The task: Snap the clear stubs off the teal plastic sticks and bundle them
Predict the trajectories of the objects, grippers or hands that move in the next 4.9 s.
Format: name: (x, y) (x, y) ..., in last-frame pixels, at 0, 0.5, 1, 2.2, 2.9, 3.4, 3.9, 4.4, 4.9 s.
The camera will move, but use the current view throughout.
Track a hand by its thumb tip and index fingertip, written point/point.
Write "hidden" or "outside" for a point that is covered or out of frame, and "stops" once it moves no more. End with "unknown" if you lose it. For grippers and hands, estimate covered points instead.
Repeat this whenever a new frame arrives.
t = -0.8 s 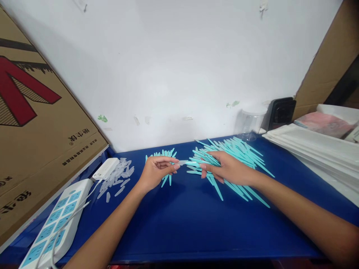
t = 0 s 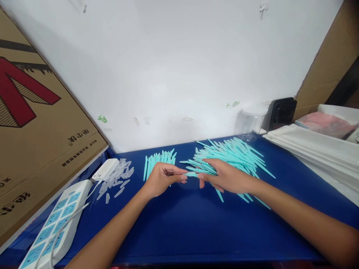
handful of teal plastic sticks: (204, 167) (215, 148) (217, 146) (213, 157) (210, 163) (208, 164) (222, 141) (218, 145) (210, 159)
clear plastic stub: hidden hidden hidden (176, 162) (185, 171) (190, 171) hidden hidden hidden
left hand: (187, 178)/(187, 174) (150, 153)/(150, 153) (132, 167)/(129, 166) (172, 166)/(173, 165) (181, 174)/(183, 171) (185, 173)/(186, 171) (130, 169)/(127, 169) (141, 169)/(133, 172) (169, 159)/(172, 153)
right hand: (197, 175)/(194, 160) (212, 155)/(213, 153) (214, 151)/(219, 150) (203, 170)/(206, 169) (201, 176)/(203, 178) (199, 173)/(203, 180) (221, 145)/(218, 147) (211, 151)/(210, 142) (203, 168)/(210, 177)

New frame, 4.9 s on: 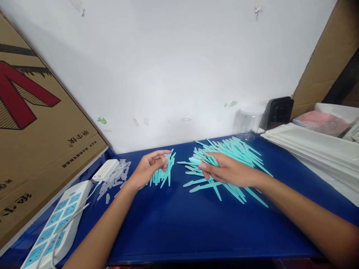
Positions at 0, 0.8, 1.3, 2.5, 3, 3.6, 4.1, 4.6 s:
handful of teal plastic sticks: (208, 158) (202, 169) (204, 163) (214, 150) (212, 157) (208, 155) (205, 163) (205, 163)
clear plastic stub: hidden (190, 173) (184, 164) hidden hidden hidden hidden hidden
clear plastic stub: hidden hidden hidden hidden hidden (177, 164) (186, 168) (185, 164)
left hand: (168, 159)/(171, 153) (188, 175)/(188, 173) (182, 166)/(182, 166) (131, 169)/(128, 171) (143, 157)/(143, 160) (175, 161)/(173, 163) (182, 165)/(181, 167) (182, 165)/(181, 166)
right hand: (201, 167)/(208, 176) (195, 180)/(203, 185) (198, 169)/(204, 179) (210, 154)/(217, 156) (202, 163)/(214, 170) (203, 162)/(204, 162) (195, 172)/(194, 171) (195, 171)/(196, 172)

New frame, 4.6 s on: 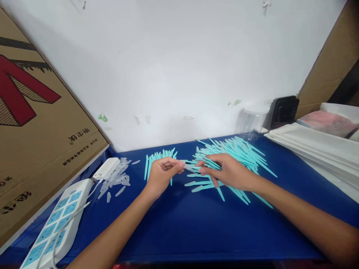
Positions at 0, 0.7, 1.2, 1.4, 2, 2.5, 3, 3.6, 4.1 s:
handful of teal plastic sticks: (209, 162) (206, 169) (210, 161) (208, 162) (222, 144) (217, 150) (215, 155) (213, 157) (211, 159)
clear plastic stub: (188, 163) (196, 180) (187, 167) (187, 166) hidden hidden hidden hidden hidden
clear plastic stub: hidden hidden hidden hidden hidden hidden (174, 158) (185, 162) (190, 167)
left hand: (185, 164)/(183, 165) (197, 179)/(194, 179) (186, 166)/(184, 167) (184, 166)/(182, 166) (135, 162)/(135, 161) (139, 157)/(139, 159) (172, 158)/(172, 157) (182, 166)/(181, 162) (185, 170)/(186, 166)
right hand: (199, 171)/(199, 172) (198, 182)/(195, 172) (201, 168)/(205, 172) (201, 169)/(210, 175) (221, 146)/(224, 151) (211, 153)/(218, 158) (203, 164)/(206, 166) (203, 169)/(205, 170) (200, 172)/(202, 169)

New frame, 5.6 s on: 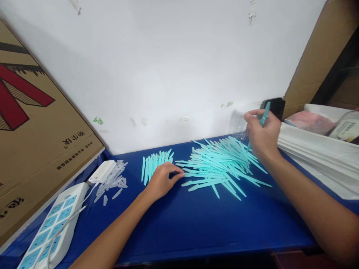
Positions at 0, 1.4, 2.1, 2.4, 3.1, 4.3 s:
handful of teal plastic sticks: (265, 115) (220, 135) (210, 141) (207, 145) (204, 158) (210, 145)
left hand: (184, 175)/(186, 175) (148, 151)/(148, 151) (126, 166)/(125, 166) (144, 157)/(144, 158) (177, 168)/(177, 169) (125, 188)/(126, 181)
right hand: (245, 114)/(247, 116) (216, 135)/(214, 145) (212, 146)/(206, 147) (208, 147)/(209, 158) (199, 165)/(209, 172) (209, 148)/(211, 150)

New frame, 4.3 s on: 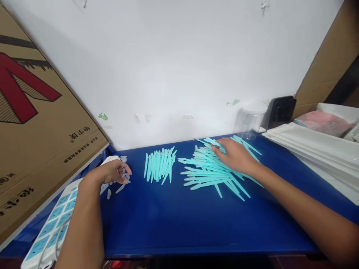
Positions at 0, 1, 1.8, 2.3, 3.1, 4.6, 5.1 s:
handful of teal plastic sticks: (214, 144) (205, 155) (201, 158) (198, 161) (219, 139) (202, 160) (199, 163)
clear plastic stub: hidden (176, 161) (183, 161) (190, 168) hidden hidden hidden
left hand: (128, 184)/(129, 176) (177, 163)/(178, 160) (178, 163)/(180, 162) (182, 171)/(188, 171) (131, 170)/(127, 168) (176, 160)/(173, 160) (180, 163)/(177, 164)
right hand: (213, 147)/(215, 149) (203, 159)/(208, 159) (200, 165)/(208, 172) (198, 170)/(209, 177) (217, 140)/(217, 147) (200, 162)/(194, 162) (199, 166)/(192, 160)

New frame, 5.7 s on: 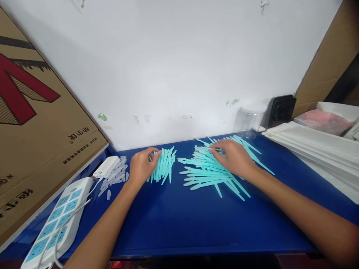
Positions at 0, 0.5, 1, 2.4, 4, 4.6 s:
left hand: (161, 152)/(159, 153) (144, 151)/(142, 154) (153, 162)/(148, 164) stops
right hand: (211, 150)/(209, 150) (186, 161)/(193, 173) (159, 162)/(169, 165) (164, 160)/(169, 156) (156, 164)/(155, 163) unknown

